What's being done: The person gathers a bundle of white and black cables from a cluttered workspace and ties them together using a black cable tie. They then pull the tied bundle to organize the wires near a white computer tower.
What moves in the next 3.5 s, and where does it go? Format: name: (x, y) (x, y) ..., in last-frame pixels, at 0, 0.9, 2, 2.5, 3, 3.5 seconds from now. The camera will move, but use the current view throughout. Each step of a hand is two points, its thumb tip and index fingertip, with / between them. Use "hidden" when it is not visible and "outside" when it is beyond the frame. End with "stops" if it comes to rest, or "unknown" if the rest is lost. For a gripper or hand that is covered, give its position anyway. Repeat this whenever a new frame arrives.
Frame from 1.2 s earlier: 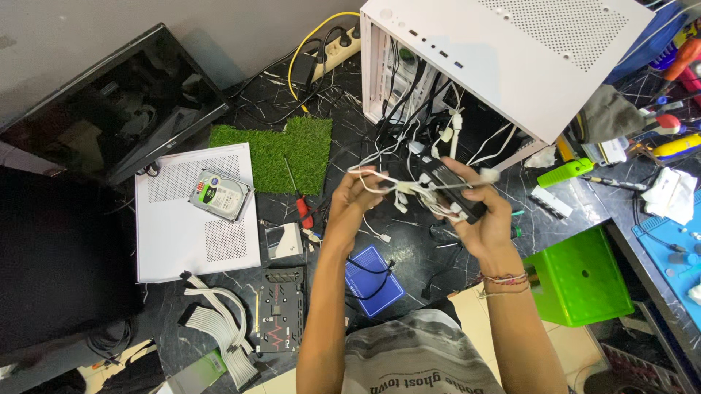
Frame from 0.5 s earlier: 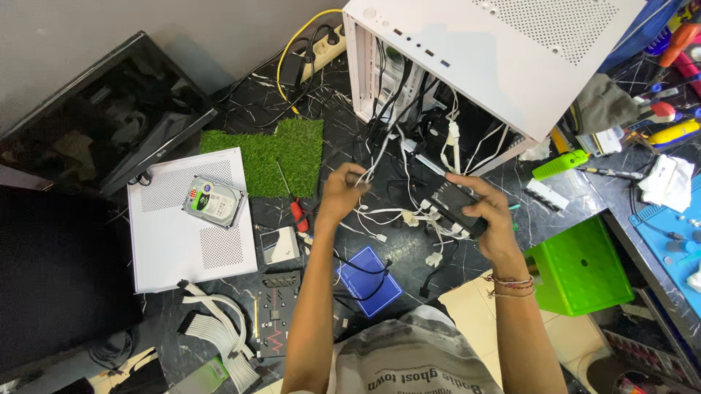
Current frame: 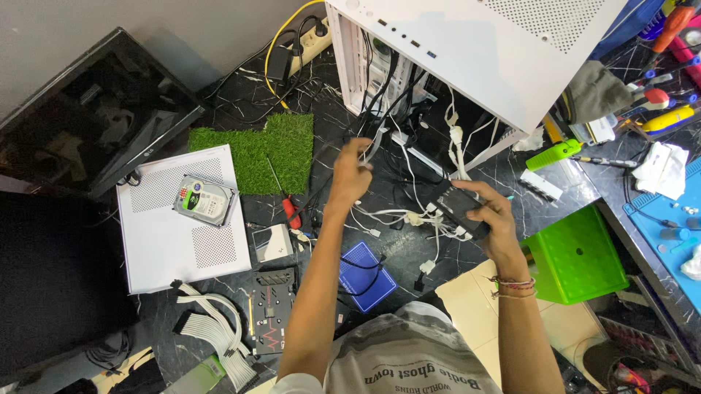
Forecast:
black fan hub with white wires: (461, 210) (433, 213) (441, 210) (449, 206) (452, 211) (485, 208)
white cable with connector: (370, 153) (359, 194) (325, 206) (319, 214) (346, 190) (341, 174)
left hand: (368, 171)/(373, 145) (360, 198)/(357, 197) (316, 210)/(326, 210) (290, 191)/(304, 188) (355, 193)/(363, 181) (355, 171)/(357, 178)
right hand: (473, 216)/(459, 181) (437, 212)/(424, 192) (448, 210)/(436, 185) (459, 206)/(441, 181) (460, 212)/(442, 185) (506, 212)/(481, 184)

